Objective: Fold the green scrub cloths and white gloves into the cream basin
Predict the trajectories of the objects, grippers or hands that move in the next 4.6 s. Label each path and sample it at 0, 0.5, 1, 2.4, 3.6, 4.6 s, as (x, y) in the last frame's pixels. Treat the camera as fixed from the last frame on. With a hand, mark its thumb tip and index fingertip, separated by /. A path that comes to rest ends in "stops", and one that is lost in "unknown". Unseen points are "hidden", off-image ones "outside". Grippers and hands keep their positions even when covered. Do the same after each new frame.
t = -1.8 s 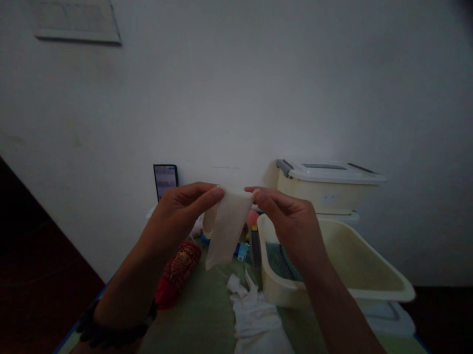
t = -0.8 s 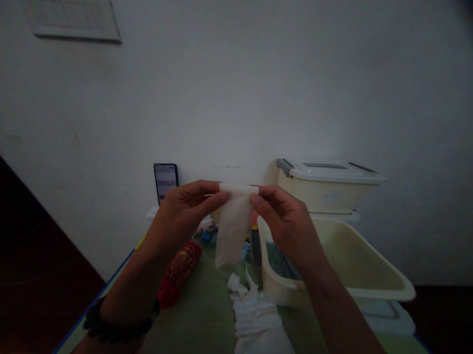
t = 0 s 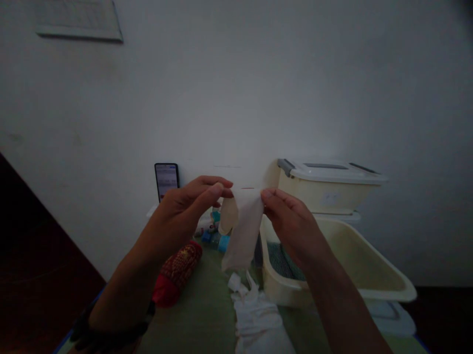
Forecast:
white latex glove: (242, 224) (240, 226) (237, 219) (233, 225) (236, 228) (244, 236)
left hand: (224, 190)/(236, 198) (234, 206)/(242, 198) (237, 199)/(240, 198) (236, 197)/(234, 200) (249, 222)/(247, 196) (243, 209)/(242, 201)
right hand: (259, 191)/(252, 204) (259, 193)/(257, 204) (250, 203)/(246, 199) (246, 207)/(248, 210) (250, 199)/(264, 186) (252, 202)/(256, 197)

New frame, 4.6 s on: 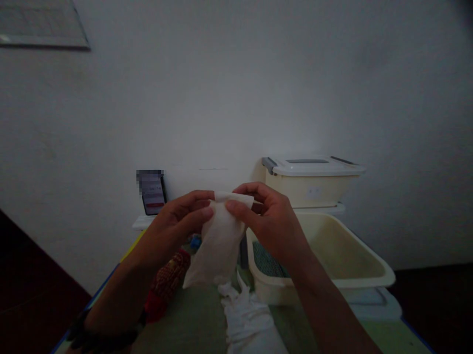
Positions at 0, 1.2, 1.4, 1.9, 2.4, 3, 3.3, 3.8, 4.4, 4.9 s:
white latex glove: (220, 239) (232, 229) (231, 228) (233, 227) (231, 232) (237, 237) (233, 230) (232, 231) (220, 222) (210, 221)
left hand: (218, 211)/(218, 204) (243, 275)/(250, 252) (242, 279)/(246, 256) (234, 291)/(248, 253) (240, 244)/(249, 242) (242, 221)/(251, 226) (245, 241)/(251, 233) (244, 241)/(246, 248) (230, 228)/(233, 229) (213, 230)/(223, 225)
right hand: (226, 204)/(232, 198) (231, 193)/(234, 190) (232, 193)/(235, 189) (234, 194)/(236, 191) (226, 207)/(228, 201) (237, 196)/(240, 189) (239, 195)/(242, 191) (231, 201)/(225, 200) (234, 214)/(210, 197) (223, 229)/(203, 209)

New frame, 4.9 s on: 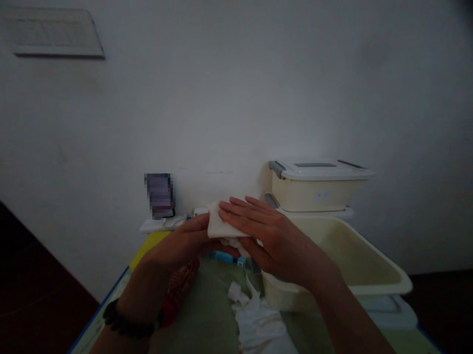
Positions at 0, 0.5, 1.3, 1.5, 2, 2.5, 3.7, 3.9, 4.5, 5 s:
white latex glove: (225, 226) (225, 222) (228, 220) (230, 214) (229, 216) (224, 255) (198, 275) (194, 271) (193, 266) (193, 278)
left hand: (229, 235)/(238, 230) (223, 230)/(239, 223) (234, 236)/(247, 217) (232, 230)/(234, 191) (229, 204)/(231, 205) (196, 231)/(192, 223) (200, 245)/(198, 262) (187, 236)/(191, 251) (179, 238)/(178, 252) (193, 248)/(181, 227)
right hand: (238, 235)/(217, 214) (240, 232)/(218, 210) (241, 215)/(249, 203) (246, 208)/(251, 205) (239, 217)/(240, 208) (212, 235)/(219, 236) (222, 265)/(207, 261) (201, 295)/(211, 258) (210, 274)/(199, 292) (207, 255)/(212, 232)

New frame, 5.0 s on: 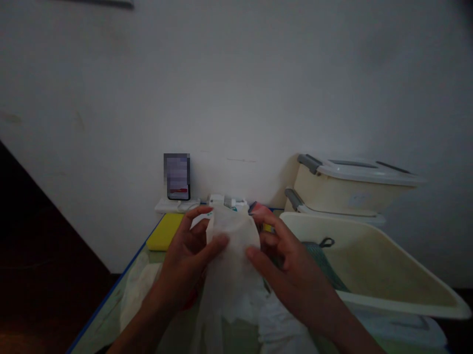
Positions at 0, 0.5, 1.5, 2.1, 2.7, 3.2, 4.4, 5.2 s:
white latex glove: (231, 270) (230, 276) (235, 291) (238, 290) (233, 288) (234, 289) (289, 274) (301, 282)
left hand: (230, 238)/(212, 212) (233, 238)/(223, 219) (233, 262)/(225, 250) (235, 254)/(224, 251) (231, 251)/(221, 248) (231, 256)/(223, 245) (269, 219)/(267, 211) (262, 228)/(268, 226)
right hand: (246, 248)/(247, 222) (256, 263)/(250, 265) (270, 283)/(263, 282) (276, 281)/(272, 289) (259, 282)/(264, 285) (273, 275)/(271, 277) (328, 259)/(339, 253) (340, 230)/(337, 231)

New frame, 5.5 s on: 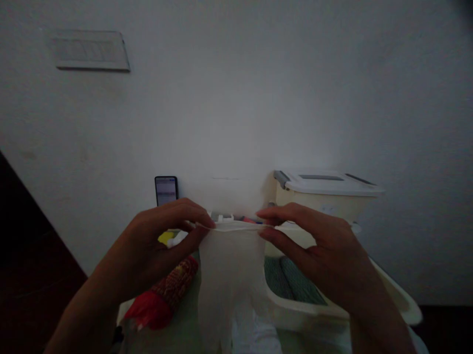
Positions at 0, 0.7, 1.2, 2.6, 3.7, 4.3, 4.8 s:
white latex glove: (229, 277) (239, 285) (221, 286) (220, 289) (234, 284) (219, 288) (225, 281)
left hand: (204, 233)/(213, 232) (219, 244)/(216, 244) (214, 243)/(226, 237) (216, 242)/(212, 258) (214, 237)/(216, 242) (223, 241)/(224, 242) (214, 236)/(222, 241)
right hand: (262, 233)/(257, 222) (262, 234)/(251, 228) (253, 243)/(251, 237) (251, 263)/(262, 258) (259, 247)/(270, 249) (248, 265)/(249, 253) (255, 260)/(267, 262)

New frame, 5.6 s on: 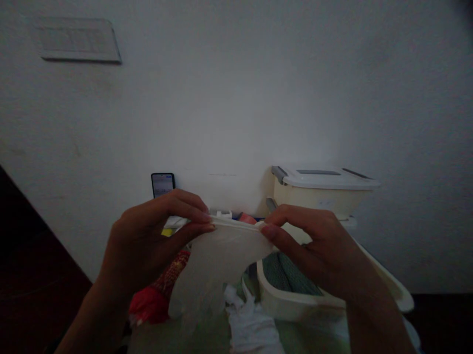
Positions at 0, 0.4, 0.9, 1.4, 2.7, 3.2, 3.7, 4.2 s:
white latex glove: (216, 267) (239, 276) (221, 299) (219, 289) (247, 279) (245, 271) (231, 260) (229, 264)
left hand: (206, 224)/(205, 228) (212, 228)/(210, 233) (190, 306)/(172, 291) (226, 243)/(211, 252) (236, 246)/(232, 252) (227, 230)/(224, 230) (219, 221)/(210, 218) (208, 224)/(208, 222)
right hand: (260, 227)/(267, 242) (263, 226)/(280, 249) (266, 256)/(271, 271) (248, 244)/(251, 258) (257, 237)/(268, 244) (261, 226)/(262, 229) (256, 226)/(265, 233) (262, 232)/(263, 234)

